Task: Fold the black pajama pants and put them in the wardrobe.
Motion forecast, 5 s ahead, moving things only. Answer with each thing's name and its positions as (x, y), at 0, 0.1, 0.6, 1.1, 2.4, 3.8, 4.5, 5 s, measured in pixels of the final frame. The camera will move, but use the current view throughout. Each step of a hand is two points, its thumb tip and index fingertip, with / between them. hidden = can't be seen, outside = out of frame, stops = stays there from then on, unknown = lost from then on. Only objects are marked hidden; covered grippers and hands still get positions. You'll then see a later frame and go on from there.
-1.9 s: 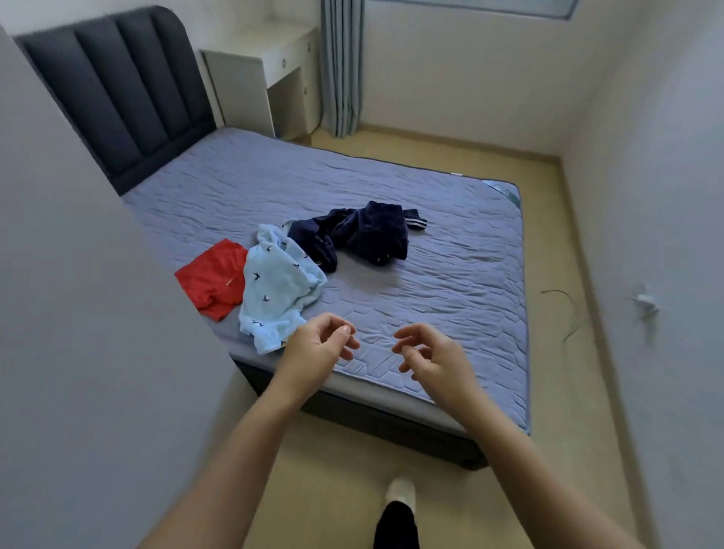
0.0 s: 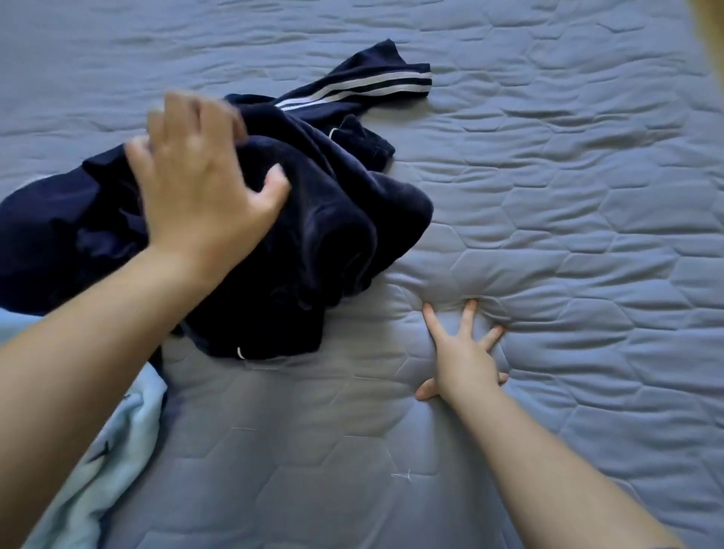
black pants with white side stripes: (90, 221) (90, 221) (172, 150) (212, 162) hidden hidden hidden hidden
left hand: (279, 172)/(242, 140) (323, 196)/(305, 154) (226, 189)/(205, 167) (229, 213)/(224, 205) unknown

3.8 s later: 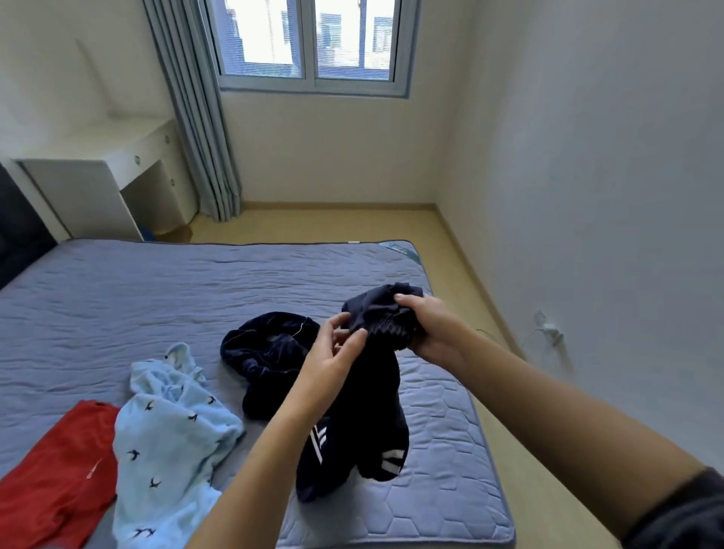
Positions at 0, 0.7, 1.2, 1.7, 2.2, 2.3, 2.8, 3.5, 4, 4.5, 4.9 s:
black pants with white side stripes: (364, 396) (354, 418) (326, 422) (335, 428) (372, 401) (364, 375) (351, 153) (359, 98) (361, 154) (357, 185) (361, 188)
left hand: (366, 330)/(352, 314) (361, 347)/(369, 353) (353, 350)/(347, 358) (350, 363)/(346, 337) (317, 369)/(314, 361) (299, 316)/(294, 311) outside outside outside/(308, 14) (350, 63)/(367, 56) (373, 83)/(343, 35)
right hand: (392, 297)/(381, 292) (388, 337)/(377, 301) (390, 331)/(378, 329) (392, 352)/(398, 351) (439, 296)/(447, 298) (450, 285)/(460, 284) (480, 39)/(515, 29) outside (391, 8)/(397, 12) (392, 63)/(386, 47) (397, 100)/(397, 65)

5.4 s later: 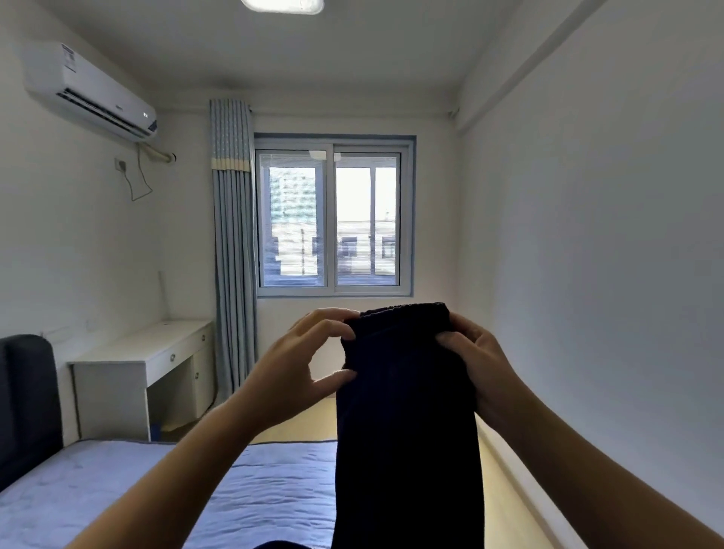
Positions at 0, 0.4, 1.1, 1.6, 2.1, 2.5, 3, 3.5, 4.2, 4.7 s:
black pants with white side stripes: (407, 430) (416, 432) (379, 400) (347, 392) (414, 395) (425, 321) (464, 421) outside outside outside
left hand: (357, 370)/(355, 343) (357, 349)/(357, 340) (346, 294)/(342, 287) (304, 305)/(304, 292) (375, 351)/(375, 346) (403, 220)/(397, 208) (437, 396)/(433, 391) outside outside outside
right hand: (429, 335)/(416, 316) (441, 352)/(426, 327) (431, 330)/(411, 307) (405, 357)/(397, 354) (445, 358)/(443, 365) (459, 230)/(455, 222) (515, 411)/(511, 404) outside outside outside

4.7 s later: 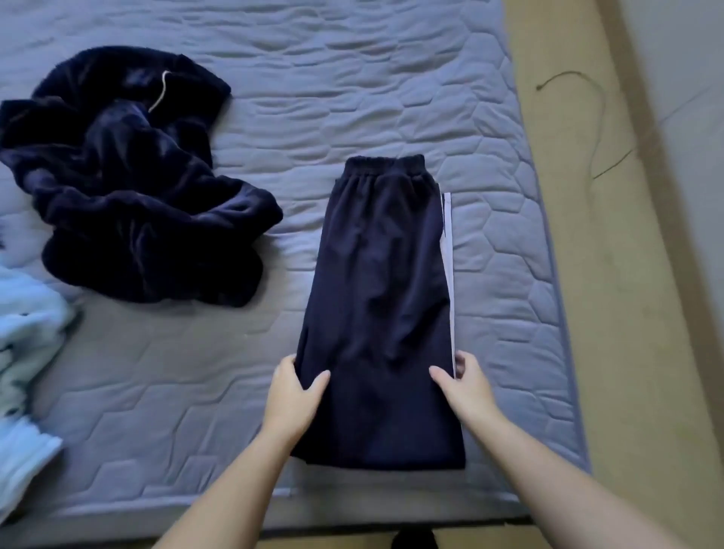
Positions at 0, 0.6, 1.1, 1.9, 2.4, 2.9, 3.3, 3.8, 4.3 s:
black pants with white side stripes: (379, 323) (377, 338) (375, 364) (388, 281) (382, 299) outside hidden hidden hidden
left hand: (326, 373)/(308, 360) (317, 459)/(311, 455) (262, 416)/(274, 398) (353, 283)/(326, 284) (347, 299)/(339, 309) outside unknown
right hand: (430, 372)/(445, 355) (430, 457)/(433, 452) (483, 421)/(468, 414) (422, 292)/(453, 300) (418, 308)/(418, 318) outside unknown

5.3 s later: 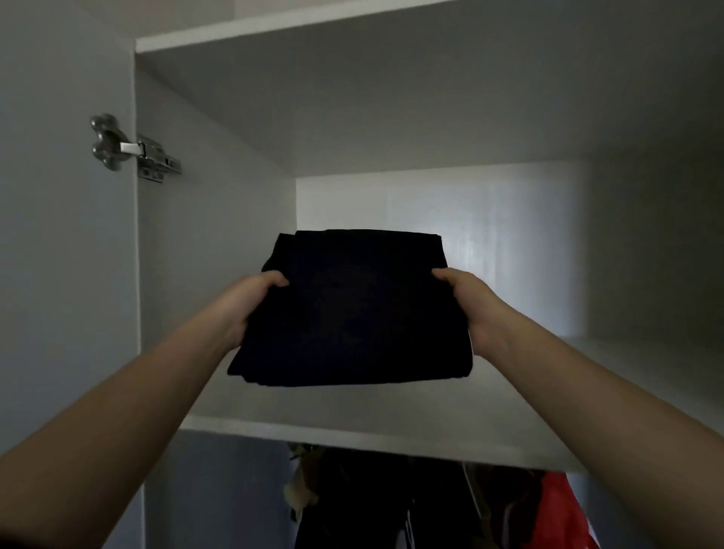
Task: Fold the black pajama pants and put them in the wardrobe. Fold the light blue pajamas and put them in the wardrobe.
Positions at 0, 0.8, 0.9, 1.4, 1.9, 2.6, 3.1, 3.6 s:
black pants with white side stripes: (356, 308) (326, 276) (326, 290) (332, 290) (332, 291) (356, 295) hidden hidden
left hand: (294, 281)/(299, 294) (290, 257)/(290, 257) (295, 274)/(294, 272) (301, 271)/(299, 257) (332, 278)/(326, 267) (607, 416)/(619, 395) unknown
right hand: (428, 275)/(413, 288) (356, 261)/(349, 266) (355, 274)/(351, 276) (357, 273)/(357, 272) (351, 278)/(350, 272) outside unknown

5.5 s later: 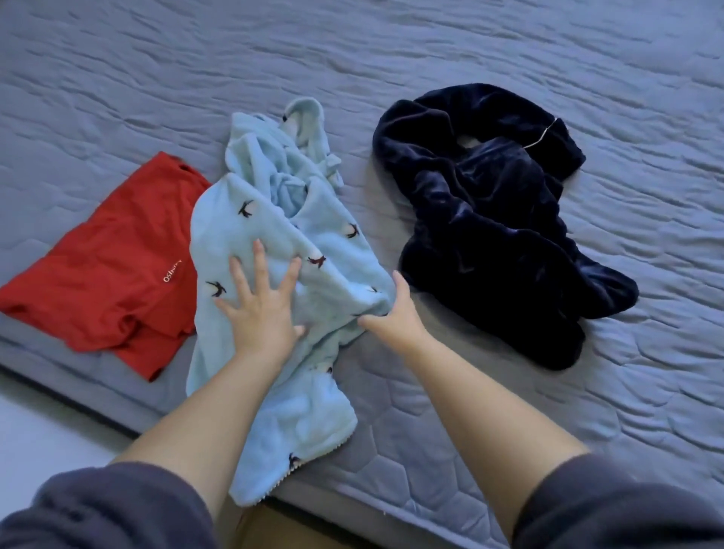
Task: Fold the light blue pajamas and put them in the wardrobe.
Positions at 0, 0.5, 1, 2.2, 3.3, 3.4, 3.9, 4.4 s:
light blue patterned pajamas: (285, 289) (296, 321) (322, 326) (324, 337) hidden hidden hidden hidden
left hand: (304, 327)/(294, 261) (315, 341)/(320, 345) (361, 349)/(358, 339) (350, 413)/(335, 365) unknown
right hand: (356, 314)/(384, 270) (425, 291)/(439, 256) (487, 273)/(491, 260) (368, 375)/(376, 334) unknown

